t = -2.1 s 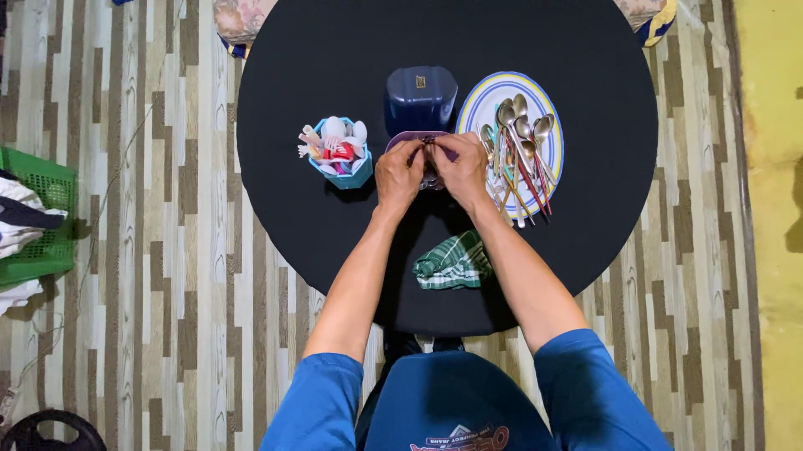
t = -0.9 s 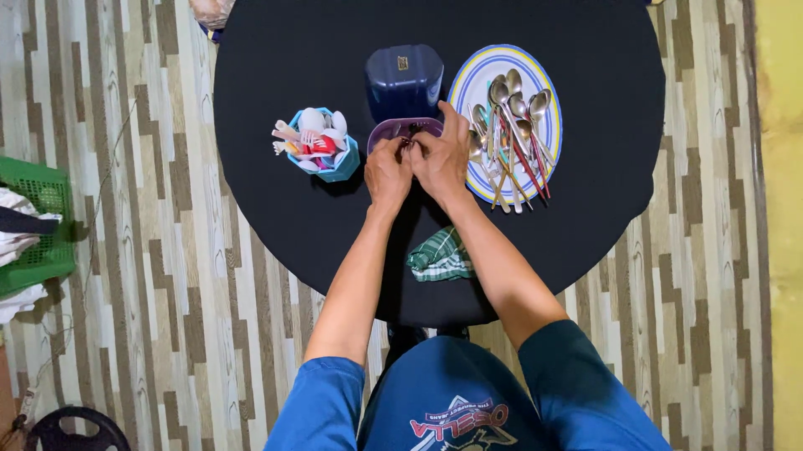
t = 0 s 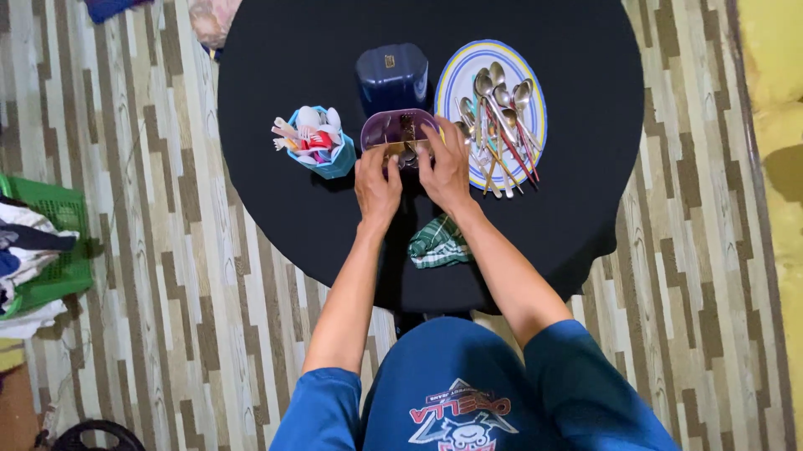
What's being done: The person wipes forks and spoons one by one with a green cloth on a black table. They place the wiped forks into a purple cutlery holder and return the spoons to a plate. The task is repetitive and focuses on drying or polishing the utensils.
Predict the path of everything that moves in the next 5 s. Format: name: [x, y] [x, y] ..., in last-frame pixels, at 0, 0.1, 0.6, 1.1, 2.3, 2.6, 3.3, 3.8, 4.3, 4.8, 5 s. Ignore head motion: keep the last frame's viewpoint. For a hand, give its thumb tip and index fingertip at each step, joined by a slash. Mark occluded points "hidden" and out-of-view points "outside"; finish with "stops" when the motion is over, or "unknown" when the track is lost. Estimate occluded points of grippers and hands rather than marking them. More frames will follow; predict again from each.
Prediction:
large metal spoon: [469, 149] [469, 149] [469, 149] [469, 149] [469, 149] [469, 149] [466, 142] [467, 144] [464, 143] [457, 176] [455, 191]
left hand: [394, 157]/[390, 145] [397, 169]/[389, 152] [456, 207]/[435, 180] [510, 190]/[483, 162] [502, 193]/[476, 166] [482, 194]/[467, 174] [462, 175]/[463, 159] [468, 163]/[466, 154] [469, 168]/[466, 156] [464, 199]/[467, 195] [461, 216]/[463, 210]
right hand: [420, 149]/[422, 126] [428, 160]/[432, 140] [493, 190]/[500, 165] [553, 180]/[560, 152] [523, 182]/[536, 152] [494, 186]/[499, 180] [472, 156]/[480, 152] [471, 147]/[472, 151] [463, 151]/[464, 148] [462, 185]/[461, 183] [457, 203]/[457, 200]

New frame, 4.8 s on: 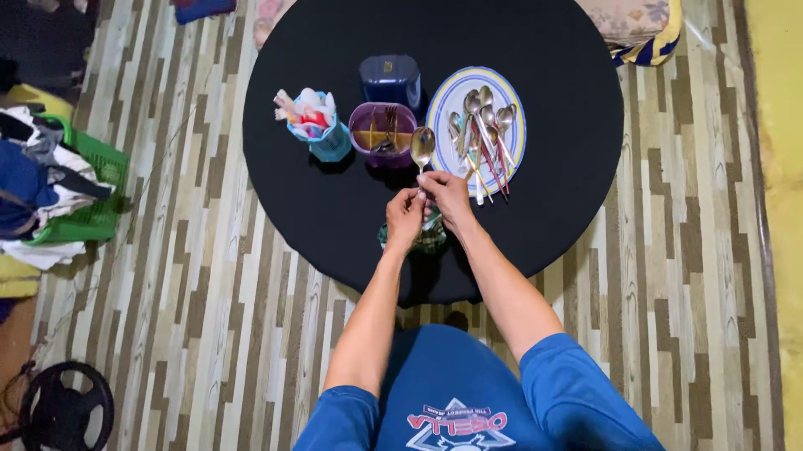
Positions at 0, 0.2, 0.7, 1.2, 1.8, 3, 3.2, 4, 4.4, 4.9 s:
green plaid cloth: [428, 233] [428, 233] [412, 223] [421, 223] [399, 196] [381, 193] [383, 199] [398, 208] [403, 208] [383, 196]
large metal spoon: [420, 174] [412, 186] [377, 189] [370, 200] [384, 205] [364, 221] [366, 223] [376, 231] [370, 231] [403, 195]
left hand: [422, 194]/[426, 192] [414, 206]/[417, 202] [377, 209]/[382, 202] [370, 218]/[377, 214] [381, 222]/[385, 215] [362, 229]/[370, 226] [361, 235]/[368, 240] [376, 243]/[385, 235] [363, 241]/[373, 233] [376, 239]/[384, 235]
right hand: [418, 179]/[420, 178] [409, 191]/[410, 189] [424, 213]/[443, 198] [438, 221]/[442, 217] [420, 197]/[421, 196] [386, 179]/[395, 169] [384, 180]/[400, 170] [396, 187]/[412, 179] [409, 186]/[415, 168] [394, 176]/[401, 182]

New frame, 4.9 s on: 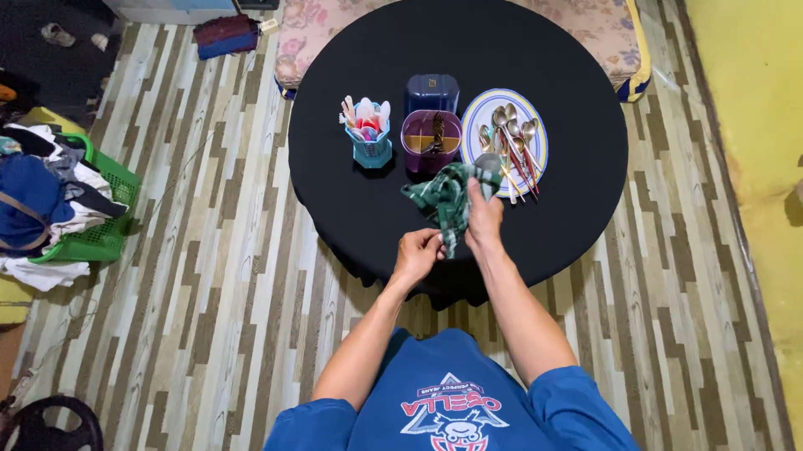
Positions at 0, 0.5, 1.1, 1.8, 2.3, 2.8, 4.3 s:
green plaid cloth: [449, 198] [429, 216] [435, 230] [438, 254] [455, 201] [446, 222] [454, 200]
large metal spoon: [467, 198] [453, 184] [455, 191] [417, 189] [422, 204] [427, 220] [474, 190]
left hand: [439, 238]/[444, 235] [424, 242]/[434, 245] [426, 254]/[419, 263] [414, 181]/[422, 182] [438, 211]/[442, 218] [420, 224]/[418, 232] [441, 219]/[446, 217]
right hand: [466, 176]/[467, 185] [434, 193]/[444, 204] [441, 211]/[449, 214] [435, 235]/[438, 230] [465, 181]/[476, 182] [450, 222]/[441, 201] [471, 175]/[477, 179]

